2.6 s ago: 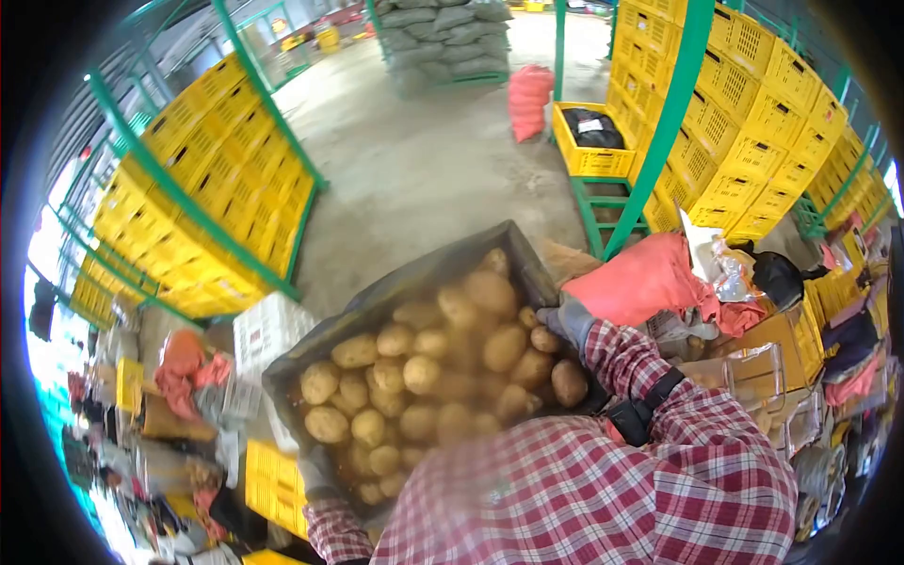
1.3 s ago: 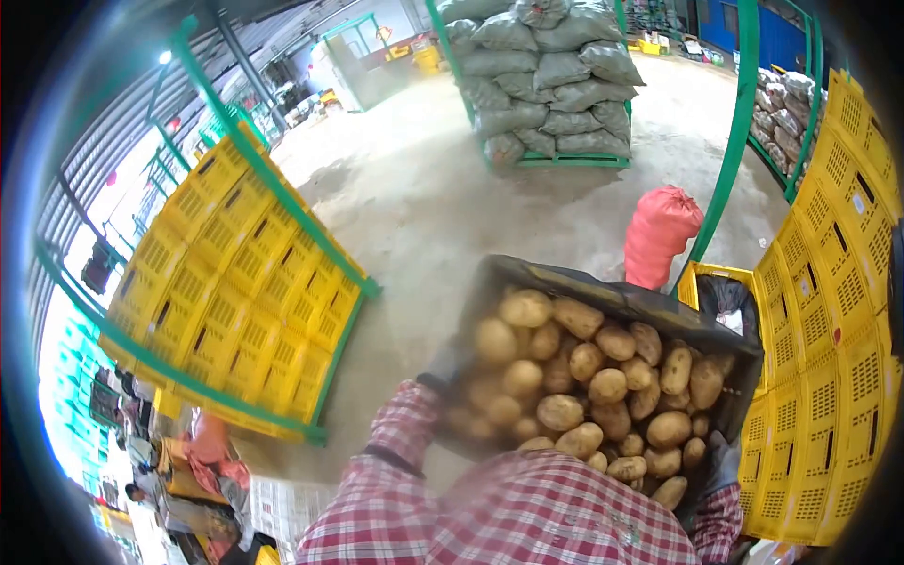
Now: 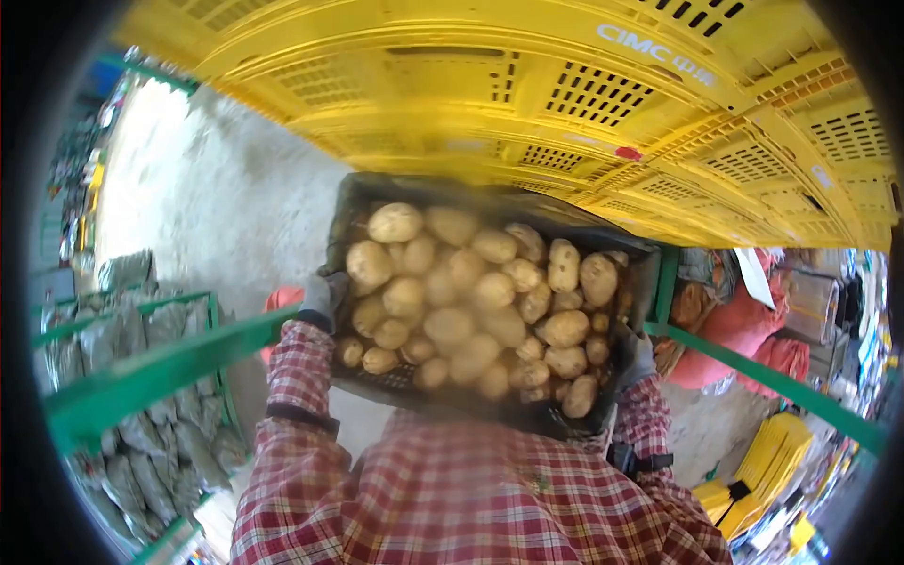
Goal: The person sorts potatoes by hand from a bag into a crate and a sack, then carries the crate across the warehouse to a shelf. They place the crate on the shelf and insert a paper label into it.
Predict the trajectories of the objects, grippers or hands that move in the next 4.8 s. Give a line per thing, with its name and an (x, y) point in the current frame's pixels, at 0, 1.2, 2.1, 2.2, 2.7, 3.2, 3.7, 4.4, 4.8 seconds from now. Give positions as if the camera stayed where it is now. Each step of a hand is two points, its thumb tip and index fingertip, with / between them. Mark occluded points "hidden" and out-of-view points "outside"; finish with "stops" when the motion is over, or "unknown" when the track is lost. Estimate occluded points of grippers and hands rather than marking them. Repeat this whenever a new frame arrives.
crate of potatoes: (480, 304) (450, 269) (441, 247) stops
black mesh crate liner: (480, 304) (455, 269) (441, 243) stops
white paper sheet marked 6: (756, 278) (756, 278) (742, 302) (741, 312) (739, 324) (719, 321) (711, 315) (712, 327) (701, 303)
left hand: (334, 270)/(343, 271) (384, 301)/(376, 293) (743, 329)/(735, 323) (731, 341)/(721, 333) (736, 367)/(728, 359) (721, 339)/(717, 344) (722, 346)/(717, 352) (717, 349)/(716, 351) (694, 342)/(697, 337)
right hand: (625, 321)/(618, 315) (715, 315)/(709, 316) (715, 322)/(711, 321) (718, 335)/(713, 328) (723, 367)/(728, 353) (723, 366)/(722, 364) (730, 358)/(718, 364) (730, 358)/(724, 353) (721, 354)/(730, 329)

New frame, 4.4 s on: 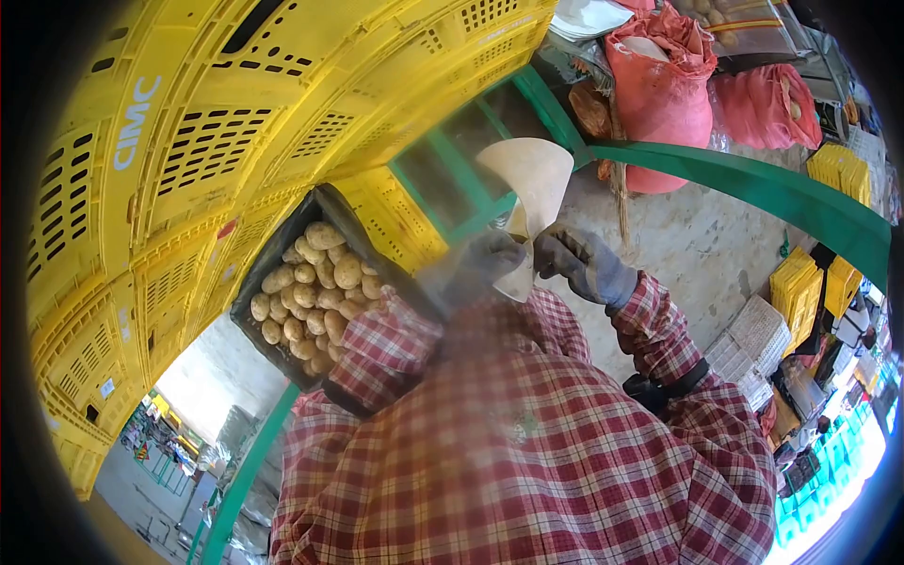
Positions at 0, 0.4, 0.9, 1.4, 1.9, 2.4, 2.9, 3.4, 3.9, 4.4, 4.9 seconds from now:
white paper sheet marked 6: (528, 198) (487, 175) (423, 209) (306, 410) (306, 497) (300, 497) (296, 497) (301, 501) (301, 495) (285, 497) (270, 460)
left hand: (514, 256)/(521, 255) (495, 251)/(502, 237) (467, 277)/(475, 257) (323, 455)/(327, 445) (314, 522)/(304, 511) (303, 522)/(296, 510) (305, 525)/(291, 510) (315, 520)/(296, 516) (301, 521)/(298, 513) (281, 519)/(270, 514) (263, 485)/(255, 474)
right hand: (541, 259)/(536, 249) (509, 271)/(514, 217) (475, 293)/(477, 237) (351, 441)/(334, 432) (315, 510)/(301, 506) (311, 517)/(299, 512) (302, 515)/(292, 512) (300, 522)/(290, 509) (292, 513)/(286, 503) (292, 515)/(266, 501) (270, 468)/(261, 457)

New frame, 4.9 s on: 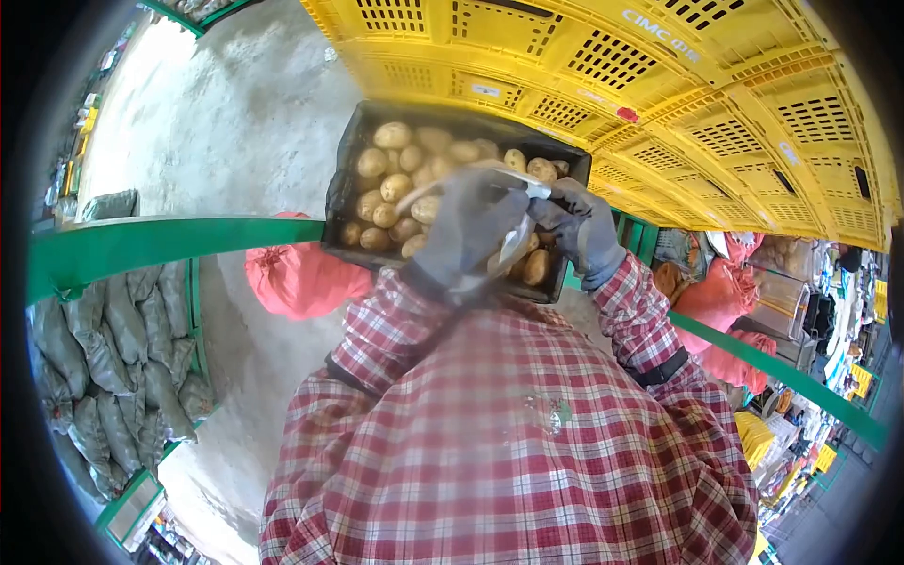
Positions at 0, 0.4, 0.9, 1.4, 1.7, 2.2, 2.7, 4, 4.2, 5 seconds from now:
white paper sheet marked 6: (501, 205) (499, 199) (490, 214) (482, 188) (468, 185) (457, 181) (468, 183) (444, 115) (428, 101) (461, 186)
white paper sheet: hidden hidden hidden hidden hidden hidden hidden (639, 301) (630, 367) (586, 332)
left hand: (527, 203)/(520, 185) (511, 180)/(506, 156) (508, 142)/(510, 155) (469, 143)/(483, 152) (478, 176)/(485, 158) (468, 163)/(479, 167) (473, 155)/(486, 158) (495, 98)/(506, 94) (509, 91)/(518, 95) (519, 232)/(523, 222)
right hand: (535, 207)/(529, 191) (548, 187)/(537, 174) (515, 175)/(520, 143) (524, 148)/(517, 136) (516, 149)/(509, 139) (467, 173)/(474, 133) (493, 169)/(488, 154) (674, 383)/(672, 378) (652, 438)/(650, 440) (603, 336)/(604, 337)

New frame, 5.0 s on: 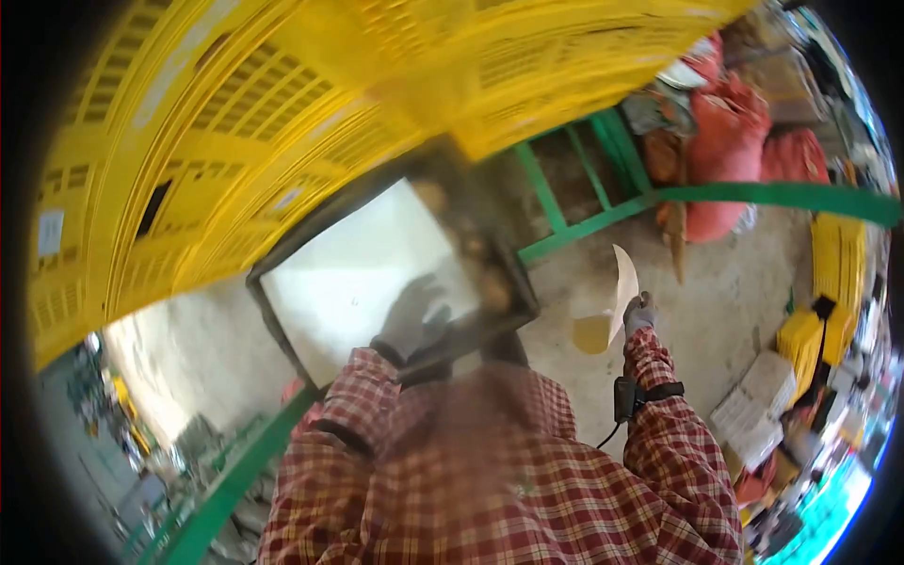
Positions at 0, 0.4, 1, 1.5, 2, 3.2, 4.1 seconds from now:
black mesh crate liner: (395, 271) (395, 271) (393, 285) (421, 286) (427, 279) (417, 289) (384, 291)
white paper sheet: (610, 304) (576, 315) stops
left hand: (435, 306)/(432, 290) (247, 308)/(244, 310) (233, 310)/(233, 303) (302, 367)/(307, 363) (309, 364)/(311, 357) (212, 366)/(209, 359) (253, 375)/(257, 379)
right hand: (634, 290)/(637, 287) (501, 168)/(498, 170) (494, 145)/(492, 134) (534, 304)/(543, 297) (585, 281)/(585, 274) (512, 218)/(514, 190) (266, 384)/(242, 353)

